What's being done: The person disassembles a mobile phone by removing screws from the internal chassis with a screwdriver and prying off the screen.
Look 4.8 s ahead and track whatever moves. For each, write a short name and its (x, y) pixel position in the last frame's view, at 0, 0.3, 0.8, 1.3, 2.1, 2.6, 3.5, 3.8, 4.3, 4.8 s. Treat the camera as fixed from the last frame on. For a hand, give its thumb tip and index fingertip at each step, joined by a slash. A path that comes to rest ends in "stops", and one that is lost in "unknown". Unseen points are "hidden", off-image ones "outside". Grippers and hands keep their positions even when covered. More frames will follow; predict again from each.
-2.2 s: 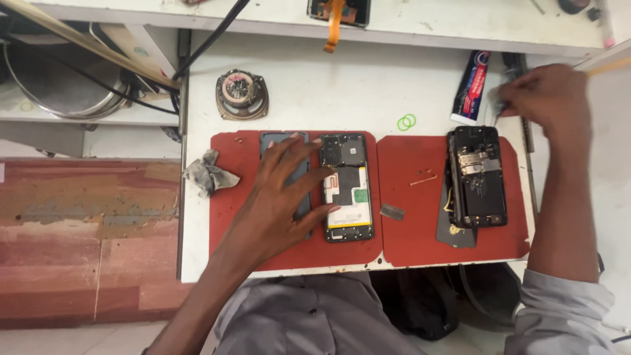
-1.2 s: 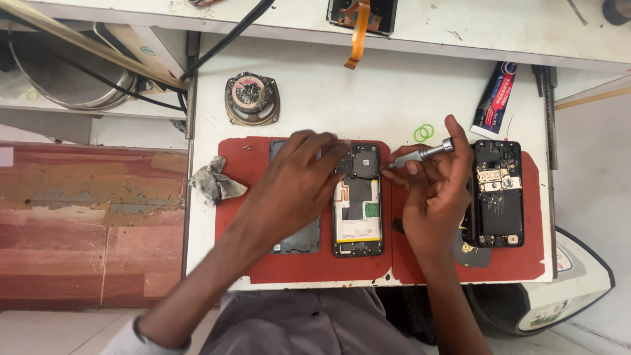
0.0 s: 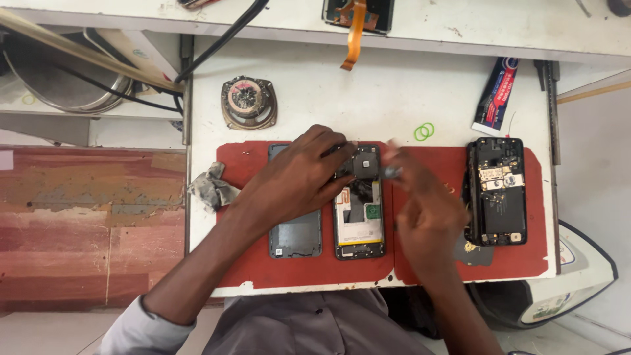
silver precision screwdriver: (392, 173) (395, 172) (399, 175) (398, 182) (402, 180) (413, 174) (385, 166) (368, 171) (369, 175) (365, 177)
left hand: (349, 183)/(351, 152) (350, 188)/(347, 147) (347, 191)/(349, 123) (333, 190)/(339, 143) (347, 194)/(346, 159) (358, 202)/(362, 175) (301, 218)/(289, 206) (301, 217)/(287, 204) (338, 200)/(340, 174) (342, 189)/(367, 137)
right hand: (416, 185)/(398, 151) (407, 171)/(405, 146) (397, 181)/(417, 149) (426, 182)/(414, 157) (422, 181)/(420, 151) (412, 176)/(441, 138) (383, 168)/(402, 133) (373, 170)/(367, 152) (366, 177)/(371, 154) (383, 191)/(367, 154)

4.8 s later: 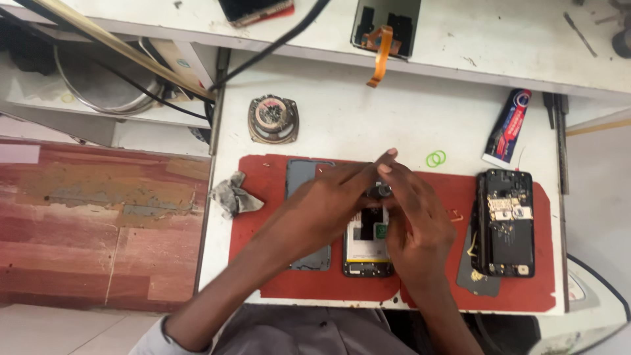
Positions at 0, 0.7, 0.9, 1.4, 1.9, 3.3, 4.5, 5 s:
silver precision screwdriver: (384, 190) (391, 189) (391, 191) (391, 193) (390, 195) (410, 177) (433, 172) (430, 155)
left hand: (361, 201)/(388, 152) (359, 205)/(361, 169) (360, 206)/(361, 171) (358, 205)/(366, 188) (363, 210)/(367, 190) (357, 206)/(358, 184) (352, 199)/(359, 188) (364, 192)/(368, 174)
right hand: (400, 206)/(388, 169) (416, 196)/(399, 165) (397, 194)/(395, 168) (399, 194)/(397, 169) (414, 200)/(397, 168) (404, 182)/(433, 142) (420, 173)/(465, 139) (416, 161)/(455, 121)

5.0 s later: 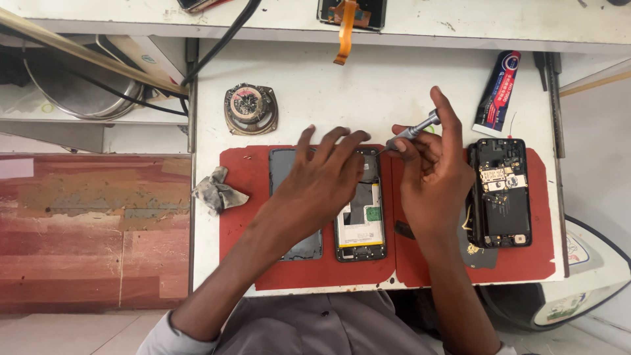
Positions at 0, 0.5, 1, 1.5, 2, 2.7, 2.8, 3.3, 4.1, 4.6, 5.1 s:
silver precision screwdriver: (413, 130) (420, 139) (400, 157) (393, 152) (442, 158) (419, 131) (425, 122) (412, 128) (400, 142) (405, 143) (414, 136)
left hand: (350, 176)/(353, 156) (298, 204)/(295, 195) (301, 205)/(294, 196) (346, 198)/(342, 152) (351, 205)/(345, 151) (356, 210)/(350, 154) (358, 208)/(347, 151) (356, 210)/(349, 150) (361, 221)/(350, 143) (353, 195)/(351, 144) (362, 192)/(356, 144)
right hand: (400, 137)/(436, 91) (405, 141)/(411, 115) (376, 150)/(381, 151) (374, 150)/(385, 149) (435, 127)/(438, 145) (406, 144)/(444, 92) (410, 131)/(456, 82) (400, 136)/(430, 90) (422, 146)/(412, 110) (420, 147)/(418, 114) (415, 139)/(438, 104)

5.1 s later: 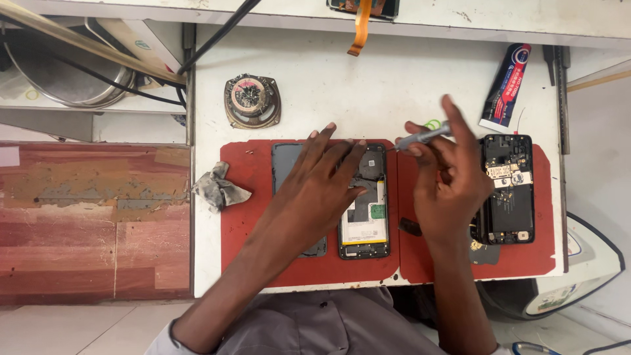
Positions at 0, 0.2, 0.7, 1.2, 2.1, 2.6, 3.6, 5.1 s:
silver precision screwdriver: (422, 136) (417, 143) (401, 124) (387, 130) (393, 139) (394, 133) (390, 127) (391, 128)
left hand: (366, 192)/(361, 142) (369, 184)/(362, 156) (314, 204)/(297, 195) (314, 204)/(300, 196) (349, 180)/(347, 152) (344, 180)/(342, 145) (321, 173)/(331, 158) (320, 173)/(333, 162)
right hand: (423, 138)/(449, 104) (412, 147)/(453, 109) (400, 128)/(427, 85) (374, 140)/(390, 113) (420, 142)/(405, 105) (428, 146)/(408, 97) (422, 123)/(402, 91) (424, 127)/(403, 94)

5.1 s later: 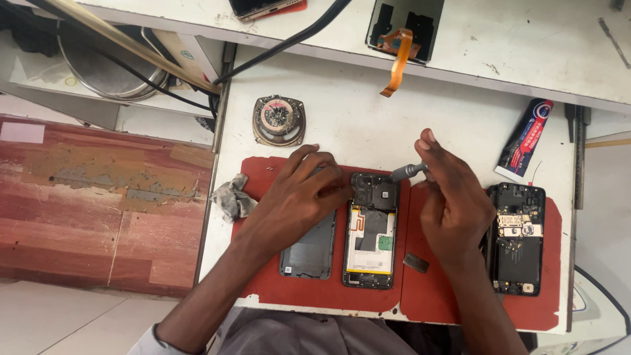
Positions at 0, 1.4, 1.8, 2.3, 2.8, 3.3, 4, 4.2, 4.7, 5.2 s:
silver precision screwdriver: (408, 171) (423, 165) (419, 163) (421, 164) (428, 167) (431, 167) (401, 172) (400, 173) (395, 180) (374, 188)
left hand: (332, 202)/(347, 193) (356, 201)/(353, 190) (353, 207)/(353, 194) (363, 208)/(363, 190) (355, 189)/(368, 183) (373, 188)/(379, 181) (298, 238)/(294, 227) (306, 234)/(299, 226) (331, 215)/(332, 201) (356, 211)/(355, 182)
right hand: (440, 174)/(424, 141) (418, 168)/(448, 133) (414, 168)/(441, 130) (419, 171)/(446, 130) (423, 170)/(457, 132) (425, 170)/(460, 131) (399, 176)/(415, 139) (401, 176)/(413, 142) (390, 187)/(402, 157) (396, 192)/(370, 171)

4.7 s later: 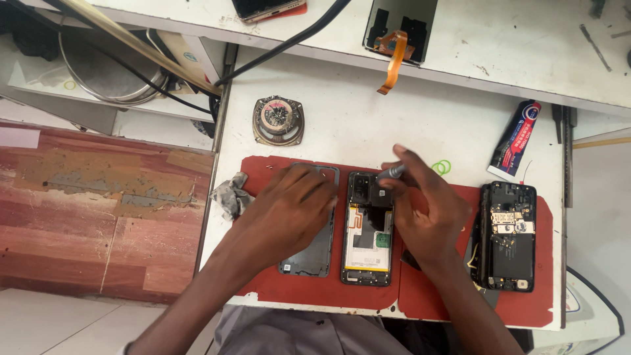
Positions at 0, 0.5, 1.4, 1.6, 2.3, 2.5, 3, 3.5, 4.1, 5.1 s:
silver precision screwdriver: (393, 172) (374, 179) (390, 179) (392, 176) (403, 161) (399, 160) (387, 167) (379, 175) (388, 167) (394, 171)
left hand: (331, 207)/(332, 193) (355, 204)/(354, 175) (356, 207)/(356, 175) (357, 207)/(356, 174) (345, 213)/(327, 203) (325, 230)/(316, 216) (331, 221)/(318, 213) (347, 212)/(350, 186) (348, 210)/(349, 186) (346, 203)/(350, 184)
right hand: (389, 179)/(401, 149) (394, 184)/(369, 162) (415, 177)/(400, 155) (412, 177)/(404, 150) (401, 166)/(426, 131) (397, 166)/(415, 132) (376, 172)/(391, 151) (392, 172)/(382, 153) (421, 169)/(401, 136) (402, 174)/(405, 150)

